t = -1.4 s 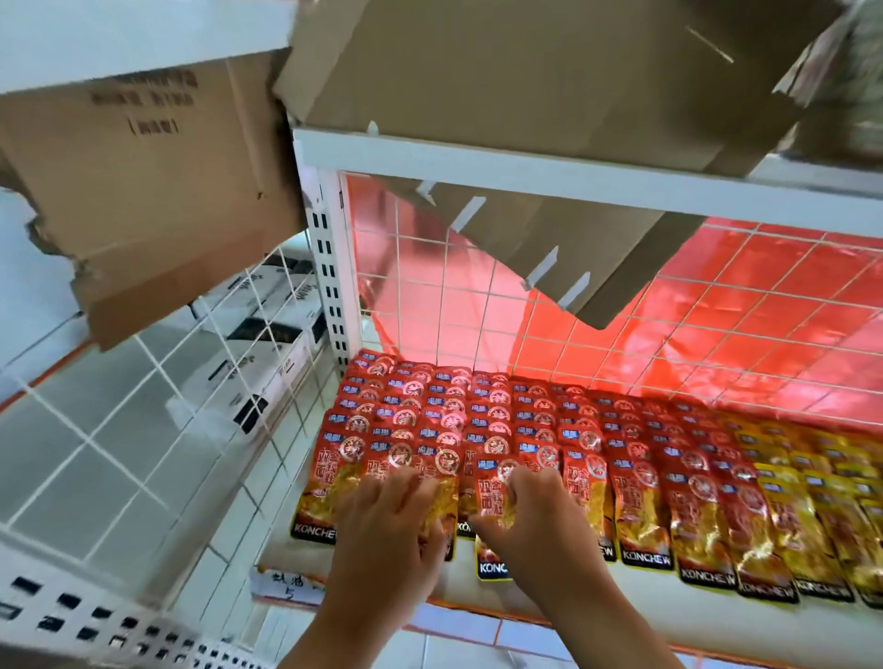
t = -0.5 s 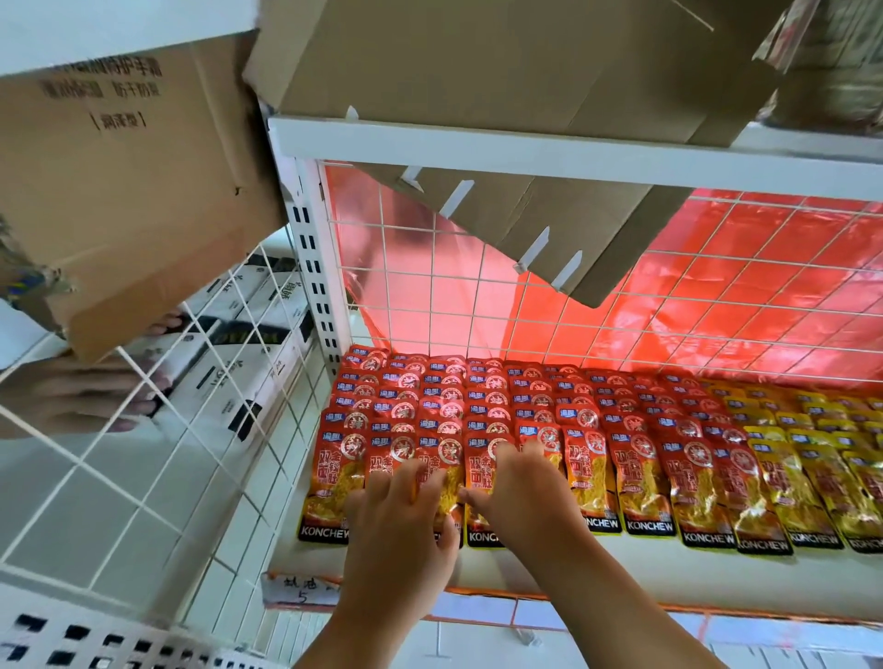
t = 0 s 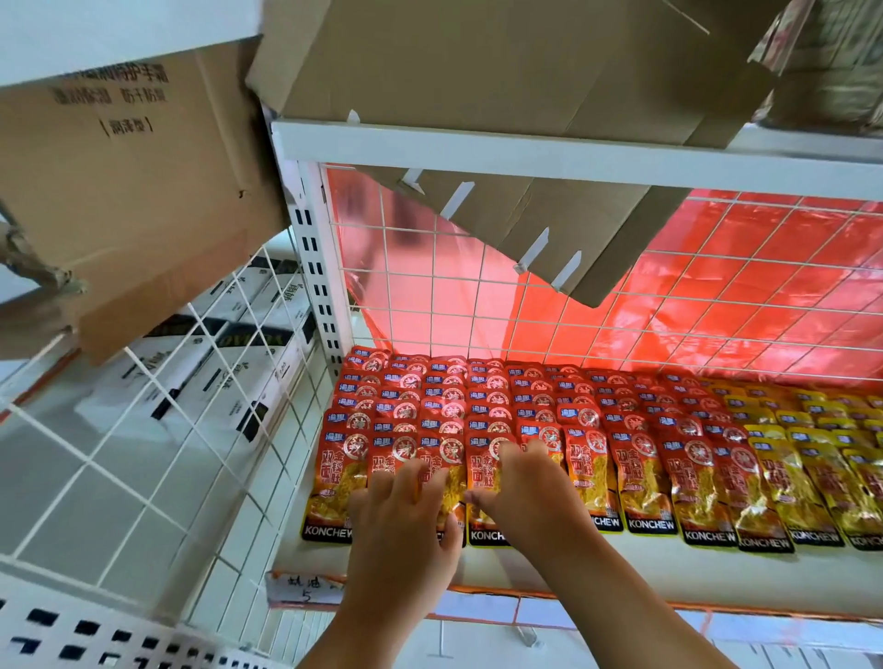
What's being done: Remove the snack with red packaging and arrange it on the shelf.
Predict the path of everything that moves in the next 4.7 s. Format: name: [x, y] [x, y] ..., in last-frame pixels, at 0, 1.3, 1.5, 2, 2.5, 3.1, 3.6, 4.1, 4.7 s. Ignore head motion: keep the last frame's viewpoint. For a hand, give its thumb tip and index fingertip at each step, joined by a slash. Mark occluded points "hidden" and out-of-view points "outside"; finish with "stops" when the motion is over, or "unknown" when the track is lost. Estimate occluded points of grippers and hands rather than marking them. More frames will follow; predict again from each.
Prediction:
left hand: [449, 523]/[440, 484] [740, 453]/[701, 366] outside unknown
right hand: [460, 488]/[496, 458] [765, 471]/[805, 379] outside unknown

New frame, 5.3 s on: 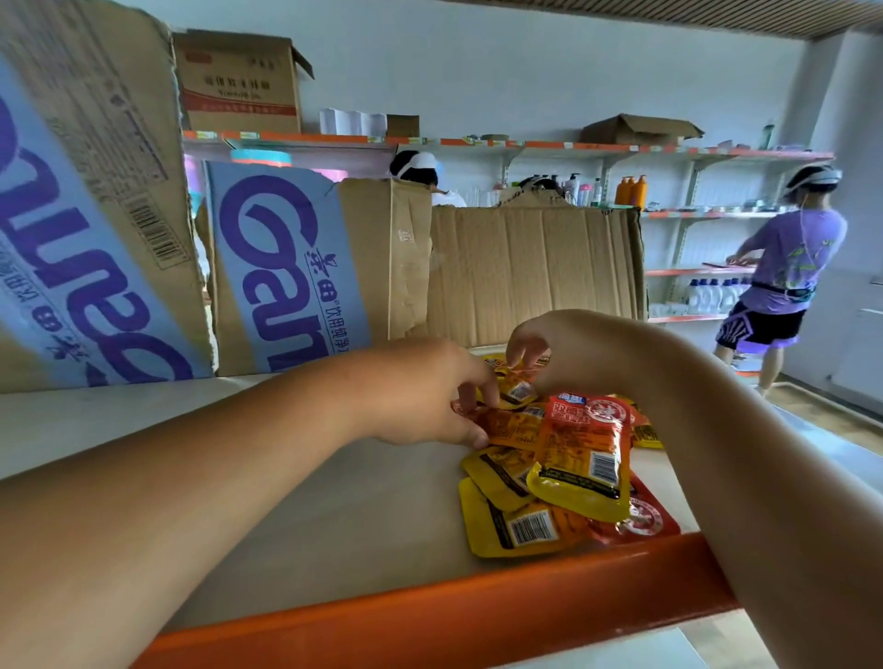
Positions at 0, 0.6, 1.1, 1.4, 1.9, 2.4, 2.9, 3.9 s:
red snack packet: [508, 426] [507, 433] [497, 400] [435, 394] [388, 434] [346, 442] [360, 378] outside
red snack packet: [519, 372] [520, 377] [511, 360] [496, 337] [496, 418] [453, 405] [467, 360] [49, 296]
left hand: [489, 439]/[502, 403] [479, 452]/[513, 408] [449, 370]/[477, 377] [414, 333]/[437, 358] [443, 397]/[422, 389] [403, 452]/[388, 410] [396, 387]/[412, 357] outside
right hand: [528, 391]/[501, 364] [536, 396]/[489, 371] [516, 367]/[496, 363] [521, 323]/[500, 326] [488, 362]/[454, 382] [459, 438]/[458, 401] [469, 391]/[474, 356] [42, 385]/[60, 318]

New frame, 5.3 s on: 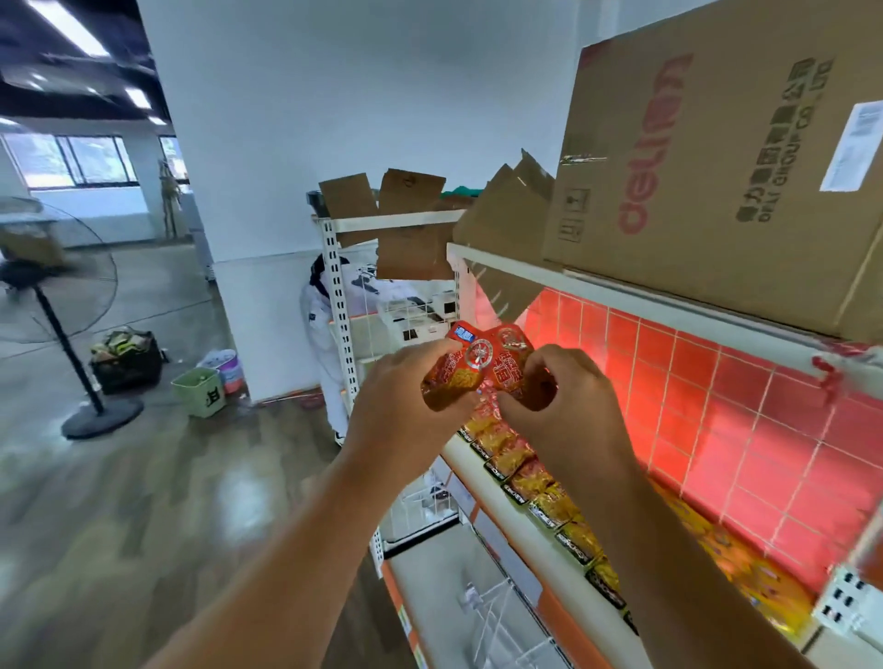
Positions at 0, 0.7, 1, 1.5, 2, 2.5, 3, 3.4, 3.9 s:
red snack packet: [455, 367] [404, 368] [400, 371] [433, 381] [446, 386] [456, 395] [461, 396] [461, 397] [454, 403]
red snack packet: [517, 364] [435, 359] [431, 367] [463, 383] [465, 393] [461, 403] [463, 411] stops
left hand: [479, 392]/[456, 337] [413, 383]/[412, 353] [407, 383]/[410, 356] [436, 393]/[440, 374] [456, 395]/[456, 378] [460, 408]/[467, 396] [465, 406]/[469, 403] [464, 407]/[473, 399] [456, 412]/[469, 405]
right hand: [497, 395]/[521, 382] [430, 384]/[445, 385] [425, 392]/[438, 391] [450, 396]/[473, 400] [456, 402]/[474, 404] [453, 412]/[468, 417] [454, 419]/[467, 423] stops

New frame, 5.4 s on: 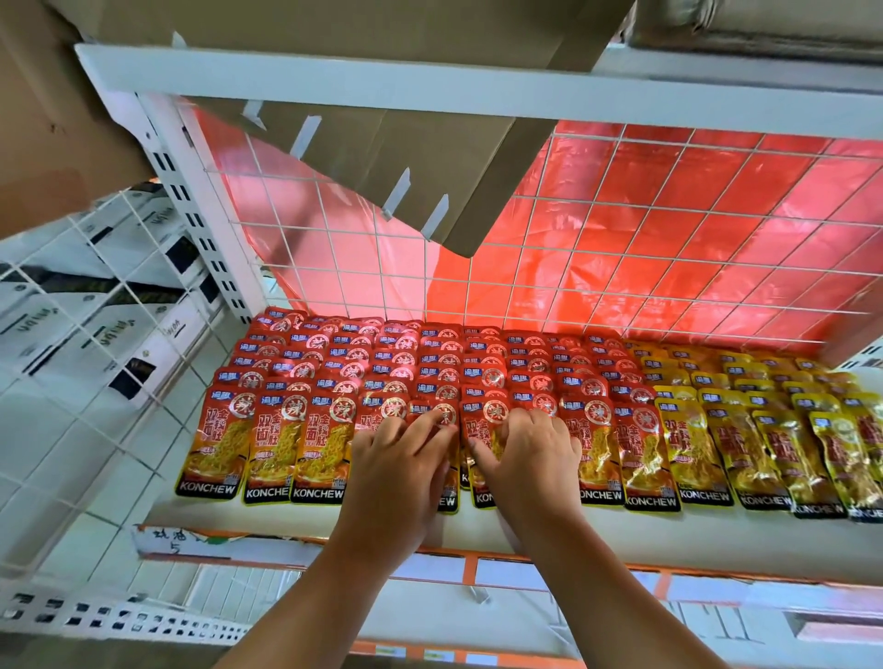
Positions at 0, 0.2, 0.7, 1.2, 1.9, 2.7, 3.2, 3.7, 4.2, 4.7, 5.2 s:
red snack packet: [440, 452] [439, 452] [440, 451] [441, 452] [421, 449] hidden hidden hidden hidden hidden hidden
left hand: [444, 457]/[448, 427] [444, 454]/[450, 426] [446, 454]/[449, 427] [445, 453]/[449, 427] [495, 452]/[486, 397] unknown
right hand: [470, 436]/[505, 437] [473, 431]/[506, 434] [470, 428]/[506, 439] [474, 430]/[507, 442] [498, 444]/[521, 394] unknown

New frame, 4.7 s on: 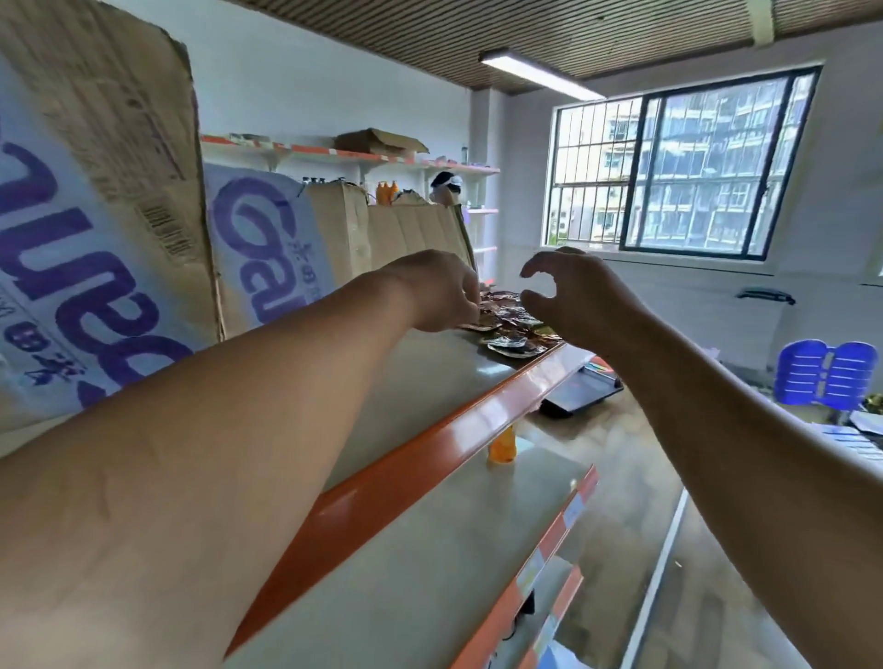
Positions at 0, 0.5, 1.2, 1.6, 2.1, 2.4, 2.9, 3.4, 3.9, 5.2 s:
red snack packet: hidden hidden [506, 315] [476, 313] [468, 329] [468, 329] [461, 329] [458, 330] [472, 267] hidden
red snack packet: hidden [529, 323] [514, 290] [515, 282] [505, 298] [501, 296] [506, 299] [508, 306] [516, 256] hidden
left hand: [472, 306]/[478, 310] [511, 302]/[506, 295] [508, 318]/[490, 316] [458, 296]/[461, 308] [491, 329]/[463, 319] [490, 330]/[466, 316] [483, 333]/[460, 326] [478, 329]/[457, 325] [473, 283]/[466, 260] unknown
right hand: [519, 300]/[523, 278] [504, 323]/[500, 306] [502, 303]/[500, 288] [507, 297]/[506, 287] [505, 314]/[507, 296] [504, 315]/[509, 299] [525, 288]/[517, 281] [505, 319]/[511, 304] [508, 273]/[512, 255] unknown

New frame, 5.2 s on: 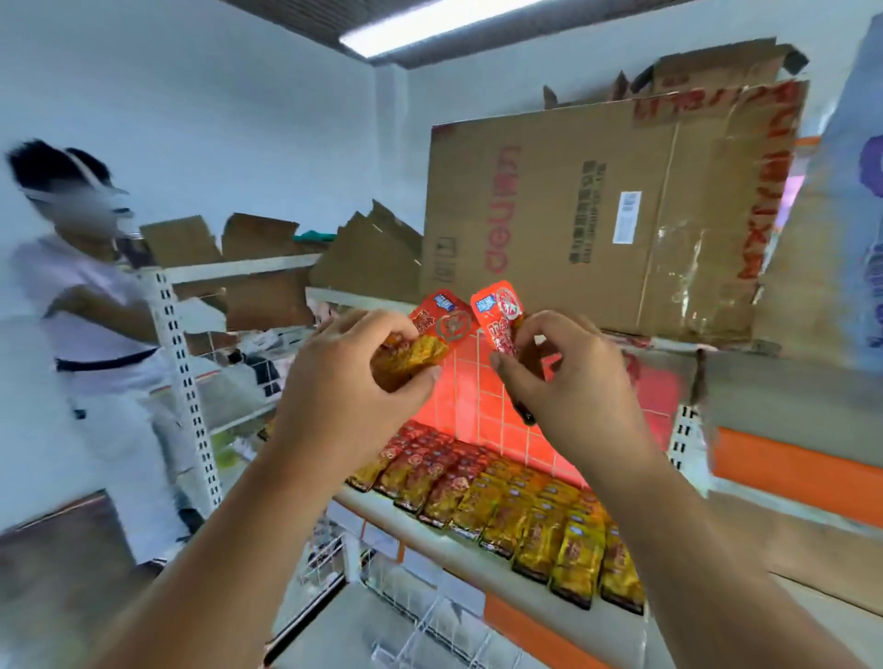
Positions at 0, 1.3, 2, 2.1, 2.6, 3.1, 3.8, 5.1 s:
red snack packet: [421, 339] [396, 451] [399, 468] [400, 468] [394, 477] stops
red snack packet: [506, 338] [430, 453] [411, 483] [412, 483] stops
left hand: [434, 372]/[415, 341] [403, 456]/[394, 436] [401, 475]/[394, 473] [401, 473]/[395, 471] [391, 476]/[394, 474] [392, 480]/[395, 474] [392, 478]/[396, 472] [404, 511]/[414, 486]
right hand: [495, 362]/[522, 364] [414, 451]/[439, 448] [395, 472]/[420, 472] [395, 472]/[420, 474] [392, 474]/[423, 474] [402, 475]/[428, 473] [401, 477]/[426, 476] [440, 463]/[435, 457]

